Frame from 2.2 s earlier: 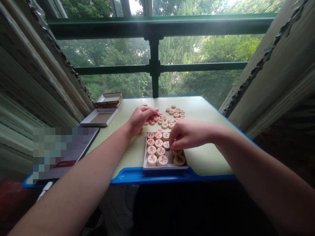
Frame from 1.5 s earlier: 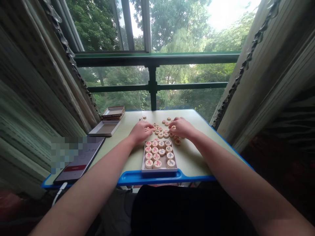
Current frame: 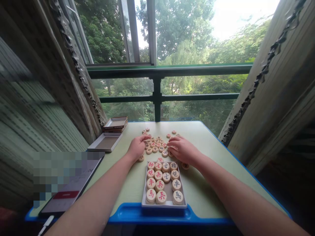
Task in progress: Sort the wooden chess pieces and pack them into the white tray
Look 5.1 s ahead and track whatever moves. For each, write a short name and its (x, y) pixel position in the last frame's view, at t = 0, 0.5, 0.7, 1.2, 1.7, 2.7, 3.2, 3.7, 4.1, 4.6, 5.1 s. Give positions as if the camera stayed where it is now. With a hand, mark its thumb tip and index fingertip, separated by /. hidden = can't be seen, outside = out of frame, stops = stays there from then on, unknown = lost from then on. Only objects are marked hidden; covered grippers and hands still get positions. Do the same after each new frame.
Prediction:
left hand: (144, 144)/(152, 138) (146, 144)/(153, 141) (152, 147)/(157, 146) (154, 144)/(158, 142) (157, 145)/(160, 144) (150, 142)/(155, 142) (160, 145)/(160, 142) (161, 146)/(161, 140) (161, 146)/(157, 143) (152, 145)/(155, 145) (152, 146)/(156, 145)
right hand: (169, 147)/(166, 147) (167, 150)/(163, 152) (167, 150)/(161, 150) (167, 148)/(163, 149) (164, 144)/(162, 143) (165, 141)/(160, 141) (163, 145)/(162, 134) (164, 142)/(164, 135) (161, 145)/(160, 141) (168, 143)/(166, 143) (170, 145)/(168, 144)

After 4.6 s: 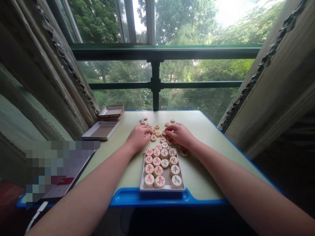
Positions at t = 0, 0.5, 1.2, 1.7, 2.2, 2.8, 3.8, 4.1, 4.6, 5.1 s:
left hand: (150, 133)/(153, 134) (150, 134)/(154, 134) (150, 126)/(151, 128) (152, 131)/(155, 133) (140, 131)/(147, 124) (140, 133)/(142, 131) (143, 127)/(144, 132) (143, 128)/(143, 130) (139, 128)/(141, 127) (146, 130)/(146, 128)
right hand: (167, 132)/(165, 132) (169, 133)/(166, 132) (186, 157)/(194, 155) (196, 155)/(192, 151) (185, 135)/(185, 136) (164, 138)/(160, 139) (170, 130)/(168, 132) (171, 130)/(168, 131) (182, 125)/(180, 127) (177, 129)/(173, 130)

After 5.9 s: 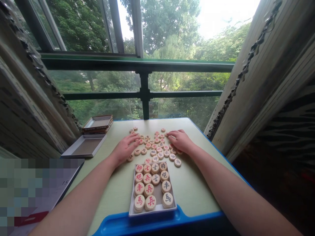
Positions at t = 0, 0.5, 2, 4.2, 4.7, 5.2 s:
left hand: (140, 142)/(140, 138) (131, 137)/(133, 138) (151, 152)/(152, 153) (158, 161)/(155, 170) (149, 150)/(150, 148) (155, 155)/(155, 150)
right hand: (169, 136)/(166, 135) (166, 139)/(165, 139) (165, 142)/(164, 143) (164, 157)/(163, 152) (166, 157)/(163, 153) (161, 156)/(159, 151)

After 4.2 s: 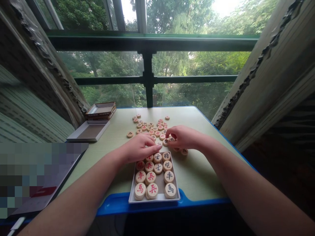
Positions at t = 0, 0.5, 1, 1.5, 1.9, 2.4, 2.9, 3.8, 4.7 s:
round wooden chess piece with black character: (166, 142) (168, 138) (162, 139) (161, 141) (159, 167) stops
left hand: (162, 147)/(158, 155) (152, 136)/(154, 135) (159, 141)/(159, 136) (158, 140)/(160, 137) (150, 134)/(154, 132) (150, 135)/(155, 134) (148, 132)/(153, 132) (147, 133)/(152, 132) (149, 136)/(153, 135)
right hand: (168, 144)/(166, 139) (170, 144)/(167, 140) (165, 142)/(162, 137) (162, 145)/(161, 140) (162, 173)/(160, 164) (163, 171)/(160, 162) (162, 172)/(159, 164) (161, 164)/(157, 163) (177, 141)/(176, 139)

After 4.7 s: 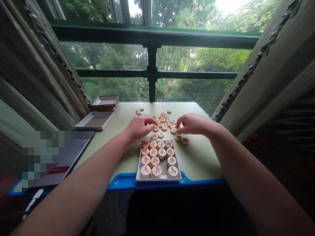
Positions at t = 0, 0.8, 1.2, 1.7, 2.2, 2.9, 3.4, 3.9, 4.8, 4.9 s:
round wooden chess piece with black character: (174, 130) (174, 133) (172, 133) (173, 131) (166, 160) (167, 145) (169, 149) (162, 155) (161, 159) (163, 157)
left hand: (154, 125)/(158, 125) (154, 127)/(154, 131) (153, 126)/(152, 130) (155, 129)/(155, 133) (145, 119)/(145, 123) (142, 131)/(140, 124) (142, 132)/(141, 139) (153, 159)/(155, 145) (157, 164)/(160, 152) (155, 162)/(160, 152)
right hand: (180, 131)/(178, 130) (171, 134)/(173, 130) (171, 134)/(173, 130) (173, 133)/(176, 131) (169, 166)/(167, 157) (169, 150)/(169, 146) (169, 151)/(172, 148) (164, 160)/(164, 154) (163, 164)/(163, 155) (166, 162)/(165, 155)

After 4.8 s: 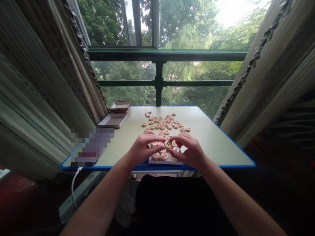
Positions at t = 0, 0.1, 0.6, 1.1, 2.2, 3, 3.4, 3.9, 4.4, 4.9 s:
left hand: (165, 147)/(167, 141) (163, 147)/(167, 141) (161, 150)/(164, 152) (162, 150)/(165, 153) (166, 155)/(166, 156) (165, 149)/(169, 147) (166, 149)/(167, 143) (165, 145)/(166, 140) (165, 146)/(167, 140) (160, 141)/(162, 137)
right hand: (169, 148)/(169, 142) (171, 147)/(171, 142) (169, 152)/(170, 149) (169, 153)/(170, 150) (174, 151)/(173, 148) (171, 152)/(169, 147) (169, 149)/(168, 144) (168, 147)/(167, 140) (170, 149)/(168, 141) (173, 150)/(172, 146)

